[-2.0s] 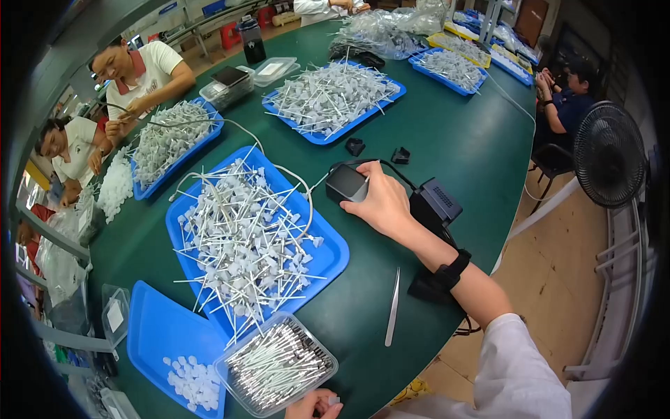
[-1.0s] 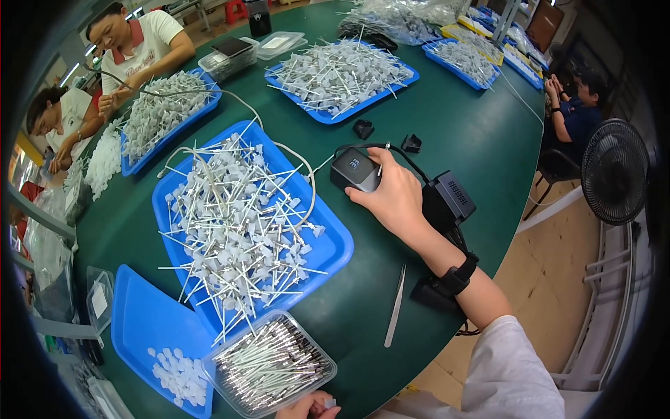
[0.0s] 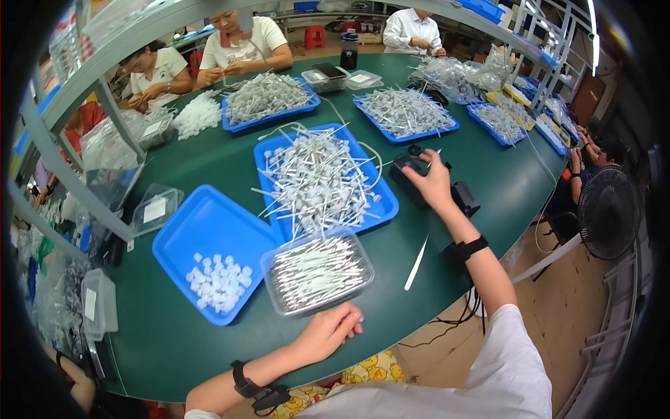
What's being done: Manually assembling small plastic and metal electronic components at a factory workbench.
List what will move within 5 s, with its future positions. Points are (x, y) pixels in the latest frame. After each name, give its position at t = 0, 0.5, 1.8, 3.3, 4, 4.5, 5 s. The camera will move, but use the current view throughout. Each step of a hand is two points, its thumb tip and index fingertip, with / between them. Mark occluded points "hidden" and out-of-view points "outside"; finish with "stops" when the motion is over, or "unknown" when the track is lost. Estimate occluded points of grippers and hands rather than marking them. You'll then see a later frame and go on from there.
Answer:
small black electronic device with display: (408, 172) (384, 188) stops
small white plastic cap: (313, 333) (230, 333) (211, 315) (225, 314) (217, 277) (223, 264) (229, 274)
metal component with white stem: (433, 157) (311, 297) (266, 285) (265, 270) (286, 279) (285, 271) (283, 288)
left hand: (356, 318)/(359, 320) (233, 353)/(232, 304) (229, 347)/(199, 292) (247, 340)/(209, 301) (235, 289)/(227, 261) (213, 272)/(233, 248) (211, 279)/(236, 256)
right hand: (410, 169)/(428, 152) (336, 298)/(274, 265) (272, 291)/(253, 277) (277, 263)/(249, 265) (280, 283)/(270, 273) (273, 273)/(279, 259) (268, 291)/(252, 281)

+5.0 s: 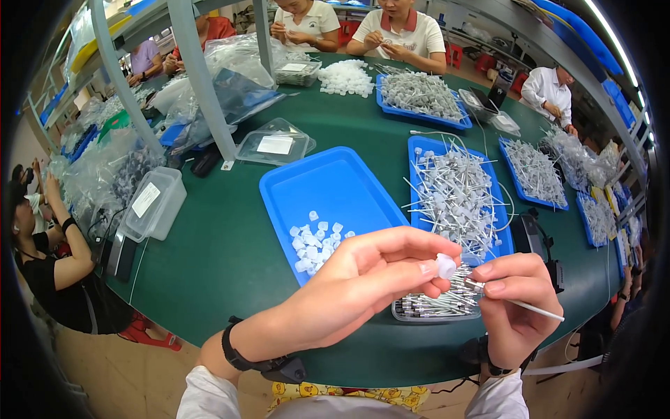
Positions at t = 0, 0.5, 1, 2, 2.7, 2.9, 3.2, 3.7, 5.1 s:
small white plastic cap: (445, 266) (445, 269) (445, 278) (443, 282) (448, 280) (444, 279) (445, 283) (439, 268) (396, 211)
metal component with white stem: (509, 300) (516, 317) (509, 317) (505, 326) (508, 318) (504, 315) (503, 314) (500, 283) (441, 189)
left hand: (430, 265)/(451, 249) (430, 269)/(450, 253) (426, 273)/(448, 261) (424, 277)/(449, 265) (437, 284)/(448, 262) (432, 288)/(446, 260) (435, 287)/(446, 263) (435, 271)/(452, 257) (373, 207)/(399, 203)
right hand: (470, 297)/(489, 285) (471, 309)/(495, 302) (467, 308)/(488, 294) (473, 311)/(485, 309) (469, 299)/(490, 298) (463, 298)/(486, 297) (463, 296)/(479, 294) (459, 280)/(472, 270) outside/(522, 15)

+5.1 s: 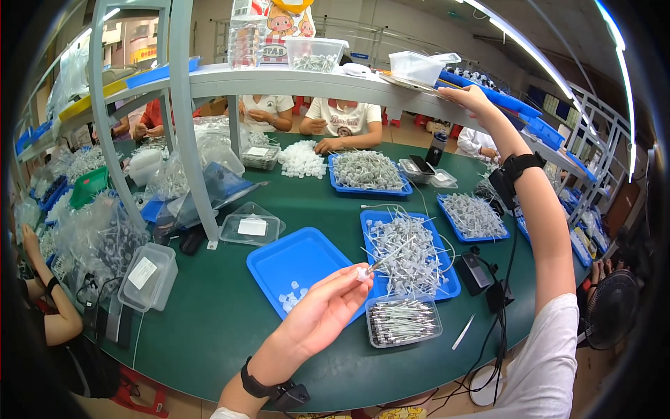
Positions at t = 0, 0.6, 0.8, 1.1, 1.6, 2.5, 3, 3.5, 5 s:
small white plastic cap: (363, 273) (362, 275) (362, 276) (365, 277) (367, 278) (370, 280) (369, 279) (368, 281) (401, 300)
metal component with white stem: (388, 257) (389, 258) (389, 258) (394, 258) (397, 260) (401, 262) (401, 263) (402, 268) (434, 297)
right hand: (437, 90)/(449, 98) (434, 91)/(442, 93) (435, 91)/(441, 94) (437, 91)/(440, 96) (437, 89)/(441, 95) (438, 89)/(444, 95) (439, 86)/(445, 95) (411, 272)/(414, 228) (417, 298)/(422, 292)

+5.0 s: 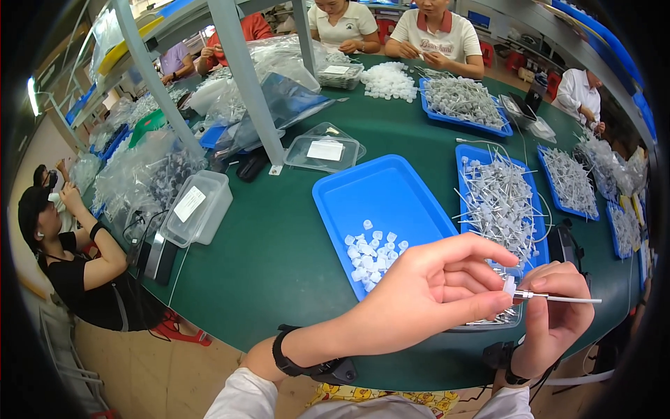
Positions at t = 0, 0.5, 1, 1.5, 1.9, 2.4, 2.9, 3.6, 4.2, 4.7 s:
small white plastic cap: (509, 290) (515, 291) (513, 293) (511, 297) (516, 307) (522, 311) (517, 305) (506, 298) (515, 309) (525, 355)
metal component with white stem: (553, 299) (552, 278) (546, 275) (544, 277) (543, 282) (548, 287) (539, 277) (524, 270) (548, 286) (541, 299)
left hand: (496, 307)/(509, 262) (498, 307)/(506, 285) (500, 304)/(505, 290) (496, 303)/(503, 293) (497, 311)/(505, 303) (502, 315)/(511, 304) (499, 308)/(507, 301) (492, 304)/(499, 291) (501, 310)/(509, 301) (507, 364)/(500, 350)
right hand: (532, 293)/(538, 284) (540, 277)/(534, 274) (541, 274)/(530, 276) (536, 279)/(527, 278) (544, 286)/(525, 285) (552, 291)/(531, 288) (545, 283)/(522, 275) (526, 272)/(505, 276) (538, 293)/(525, 295) (551, 321)/(534, 328)

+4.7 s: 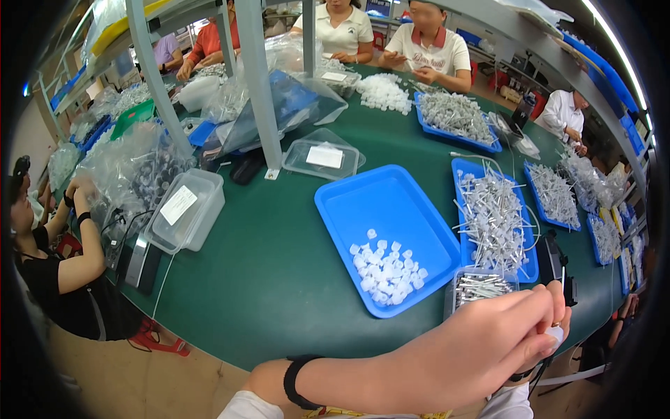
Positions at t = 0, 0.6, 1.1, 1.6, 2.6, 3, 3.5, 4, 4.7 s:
small white plastic cap: (554, 336) (562, 352) (561, 351) (501, 249) hidden hidden hidden hidden hidden
metal component with white stem: (562, 288) (569, 306) (570, 308) (532, 239) hidden hidden hidden hidden hidden
small white plastic cap: hidden hidden hidden hidden hidden hidden (457, 242) (472, 274) (465, 262)
metal component with white stem: hidden hidden hidden hidden hidden (502, 269) (515, 260) (525, 267) (513, 252)
left hand: (549, 340)/(541, 332) outside outside (427, 311)/(414, 302) (387, 276)/(395, 271) (390, 274)/(397, 269) (462, 249)/(465, 254) (499, 275)/(490, 291) (490, 267)/(479, 280)
right hand: (567, 308)/(551, 317) (571, 317)/(560, 328) (575, 311)/(563, 326) (517, 245)/(513, 242) (498, 290)/(492, 289) (508, 265)/(509, 261) (538, 246)/(534, 241) (547, 258)/(544, 245) (567, 68)/(589, 87)

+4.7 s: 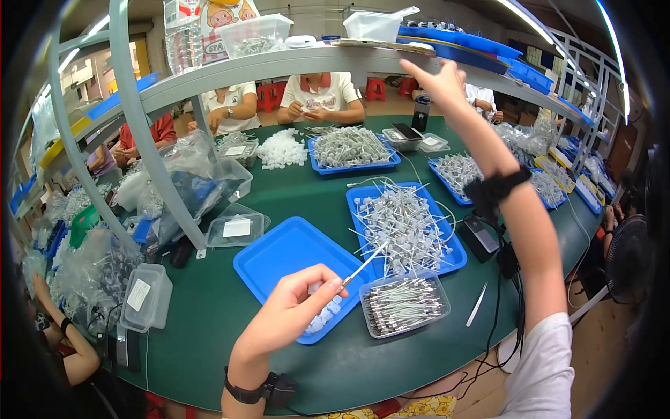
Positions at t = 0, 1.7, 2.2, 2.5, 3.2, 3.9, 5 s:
small white plastic cap: (315, 288) (312, 294) (327, 301) (337, 305) (336, 306) (361, 315) (363, 315)
metal component with white stem: (362, 266) (361, 273) (352, 264) (397, 282) (417, 289) (423, 320) (418, 321)
left hand: (338, 286)/(340, 298) (339, 291)/(339, 302) (324, 275)/(335, 295) (361, 291)/(374, 298) (343, 309)/(334, 273) (355, 341)/(352, 298) (356, 331)/(361, 300)
right hand: (402, 69)/(443, 68) (393, 46)/(411, 56) (364, 293)/(347, 257) (367, 307)/(359, 287) (400, 307)/(410, 286) (389, 328)/(409, 318) (388, 328)/(397, 318)

